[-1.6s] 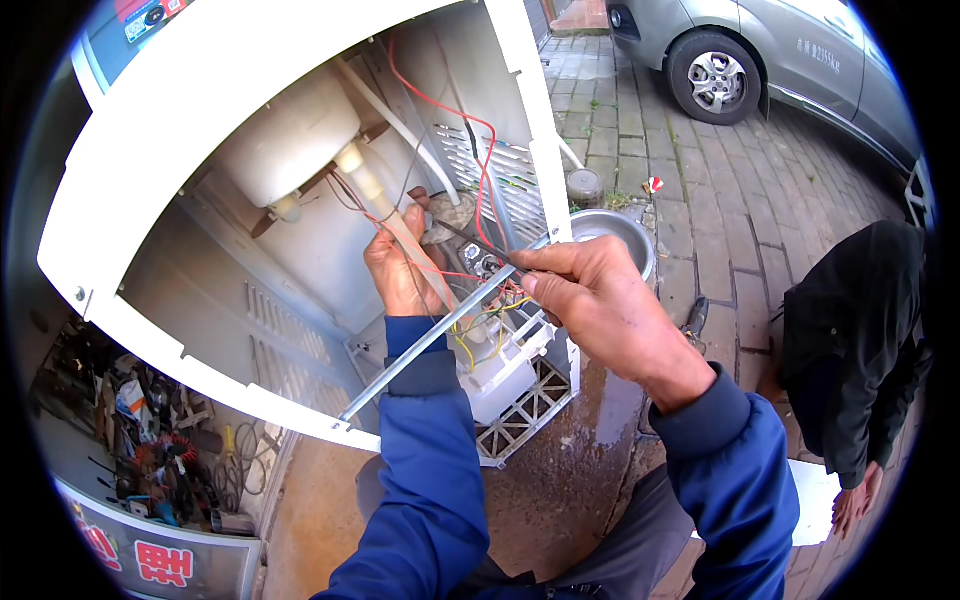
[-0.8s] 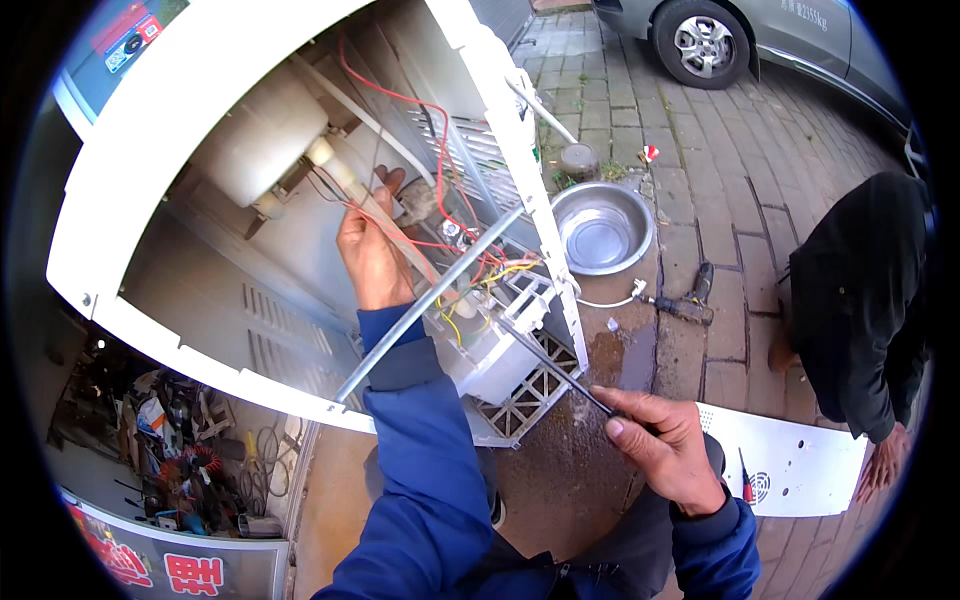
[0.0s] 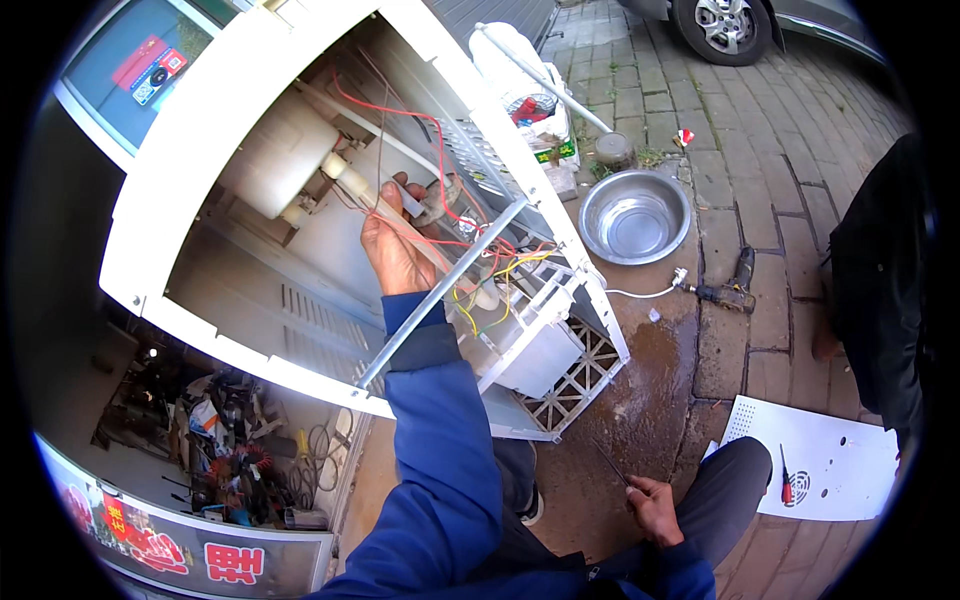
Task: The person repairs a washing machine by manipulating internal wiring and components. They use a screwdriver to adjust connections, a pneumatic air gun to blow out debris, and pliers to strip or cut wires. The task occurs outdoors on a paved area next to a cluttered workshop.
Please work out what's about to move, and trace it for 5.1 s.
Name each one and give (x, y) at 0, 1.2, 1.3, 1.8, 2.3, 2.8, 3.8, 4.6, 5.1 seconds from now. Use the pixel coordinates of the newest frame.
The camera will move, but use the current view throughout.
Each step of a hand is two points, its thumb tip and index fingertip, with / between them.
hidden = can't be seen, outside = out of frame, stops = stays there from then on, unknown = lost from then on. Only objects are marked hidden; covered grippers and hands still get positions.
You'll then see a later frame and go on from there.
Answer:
long black-handled screwdriver: (619, 474) (621, 471) (623, 475) (622, 474) (628, 474) (638, 432) (612, 333) (463, 214) (484, 223)
left hand: (390, 184)/(399, 178) (368, 162)/(371, 159) (361, 182)/(366, 176) (369, 186)/(374, 184) (384, 197)/(397, 198) (382, 203)/(398, 197) (414, 168)/(412, 168) (440, 168)/(436, 160) (449, 170)/(446, 166)
right hand: (631, 490)/(627, 479) (631, 489)/(631, 477) (633, 492)/(633, 480) (630, 490)/(630, 479) (633, 492)/(634, 481) (639, 457)/(644, 444) (641, 393)/(641, 353) (511, 262)/(499, 232) (529, 273)/(508, 234)

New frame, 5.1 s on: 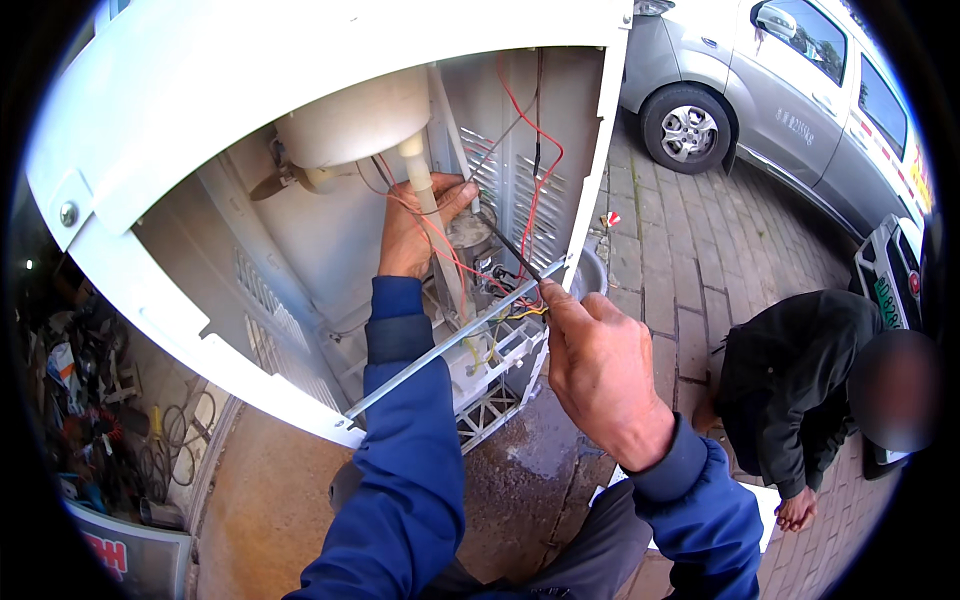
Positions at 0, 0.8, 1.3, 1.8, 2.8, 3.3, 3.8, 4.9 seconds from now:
left hand: (476, 192)/(466, 185) (472, 188)/(464, 183) (469, 188)/(460, 184) (466, 187)/(456, 184) (468, 191)/(458, 185) (459, 194)/(450, 186) (466, 189)/(458, 180) (446, 199)/(445, 189)
right hand: (563, 330)/(551, 288) (580, 298)/(563, 270) (559, 332)/(552, 286) (556, 330)/(552, 288) (558, 331)/(547, 287) (550, 322)/(546, 288) (567, 315)/(556, 292) (546, 323)/(541, 316)

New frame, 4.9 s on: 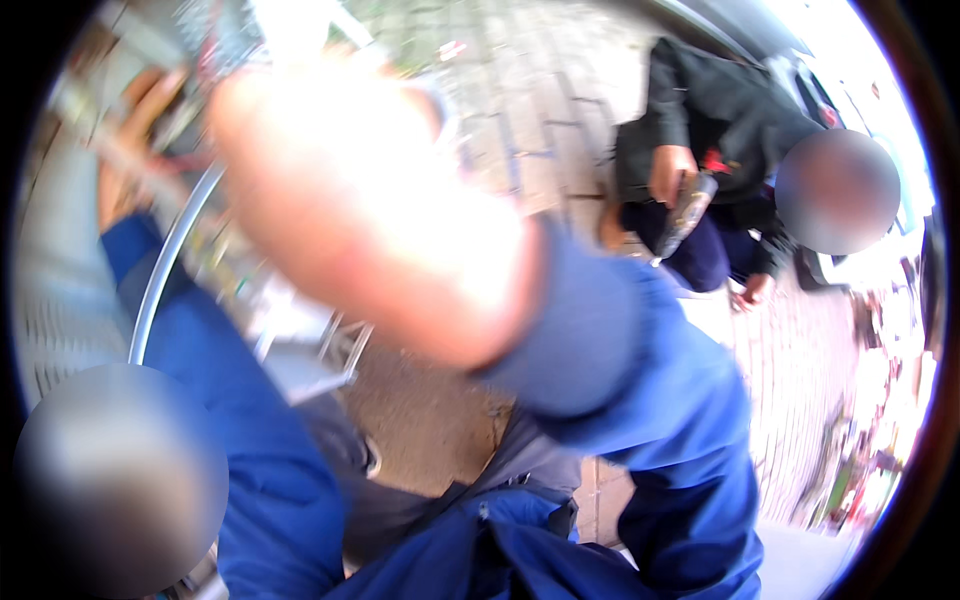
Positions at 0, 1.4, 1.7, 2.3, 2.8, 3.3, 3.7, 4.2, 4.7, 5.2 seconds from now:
left hand: (179, 87)/(183, 76) (194, 73)/(195, 68) (190, 73)/(193, 70) (187, 68)/(192, 68) (192, 69)/(195, 67) (187, 71)/(188, 70) (181, 69)/(177, 82) (189, 68)/(193, 69) (192, 64)/(195, 64) (184, 72)/(184, 71)
right hand: (285, 178)/(278, 170) (291, 202)/(265, 130) (277, 201)/(259, 131) (274, 200)/(259, 135) (269, 196)/(253, 129) (287, 187)/(262, 130) (280, 179)/(257, 129) (285, 159)/(267, 123) (297, 186)/(268, 127) (279, 195)/(256, 134)

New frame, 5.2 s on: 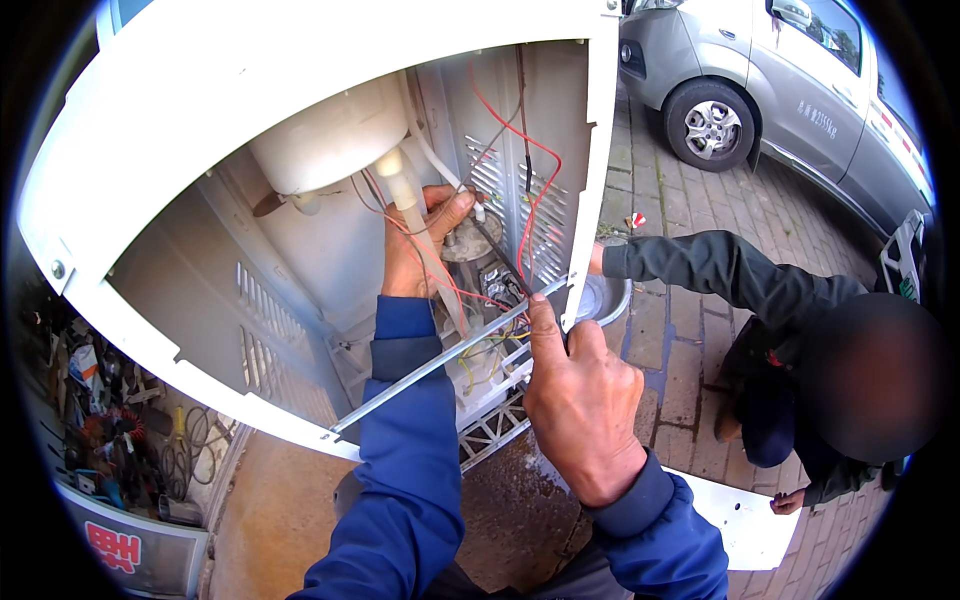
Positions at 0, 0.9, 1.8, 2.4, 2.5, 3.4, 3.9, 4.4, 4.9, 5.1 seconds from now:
right hand: (549, 349)/(546, 303) (546, 349)/(547, 304) (567, 354)/(555, 301) (567, 363)/(559, 310) (567, 357)/(557, 304) (563, 356)/(554, 311) (557, 351)/(554, 305) (555, 346)/(553, 300) (550, 354)/(544, 301) (547, 361)/(546, 308)

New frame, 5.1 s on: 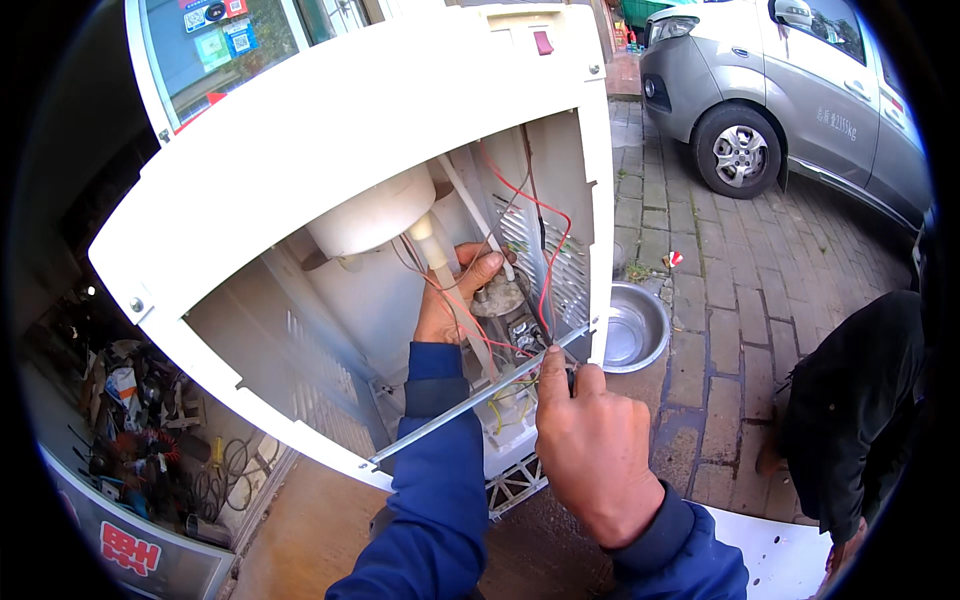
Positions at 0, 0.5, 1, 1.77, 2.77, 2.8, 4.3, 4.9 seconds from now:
long black-handled screwdriver: (546, 336) (587, 384) (394, 502) (181, 387) hidden hidden (218, 402) hidden
left hand: (499, 260)/(500, 254) (457, 264)/(449, 252) (428, 525)/(479, 501) (229, 404)/(227, 379) (259, 408)/(242, 390) (263, 411)/(244, 393) (252, 409)/(250, 385) (244, 427)/(229, 407)
right hand: (563, 403)/(562, 355) (589, 460)/(610, 398) (487, 552)/(484, 521) (447, 151)/(444, 132) (449, 102)/(458, 82) (448, 104)/(456, 85) (433, 136)/(437, 104) (448, 141)/(437, 123)

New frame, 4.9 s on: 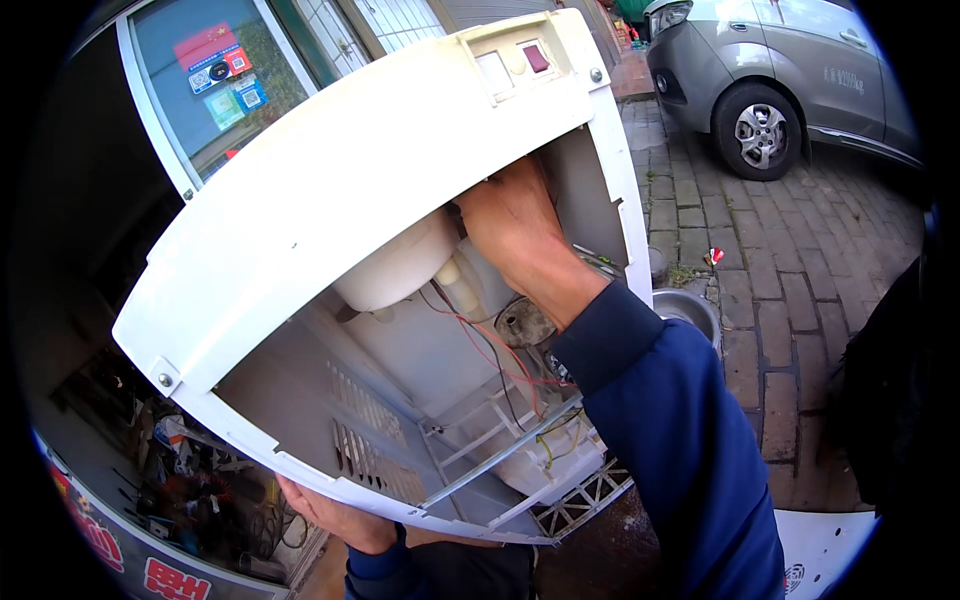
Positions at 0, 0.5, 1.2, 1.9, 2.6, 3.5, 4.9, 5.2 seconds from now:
long black-handled screwdriver: hidden hidden hidden (231, 458) (224, 456) (488, 544) (712, 450) (671, 389)
left hand: (294, 474)/(278, 455) (309, 467)/(286, 442) (314, 471)/(285, 448) (330, 475)/(297, 456) (331, 472)/(300, 453) (491, 567)/(573, 533) (486, 314)/(491, 295) (507, 307)/(494, 291)
right hand: (467, 177)/(454, 160) (473, 179)/(455, 165) (456, 159)/(458, 125) (445, 155)/(444, 140) (452, 150)/(444, 140) (538, 591)/(557, 548) (747, 472)/(744, 446) (716, 425)/(706, 398)

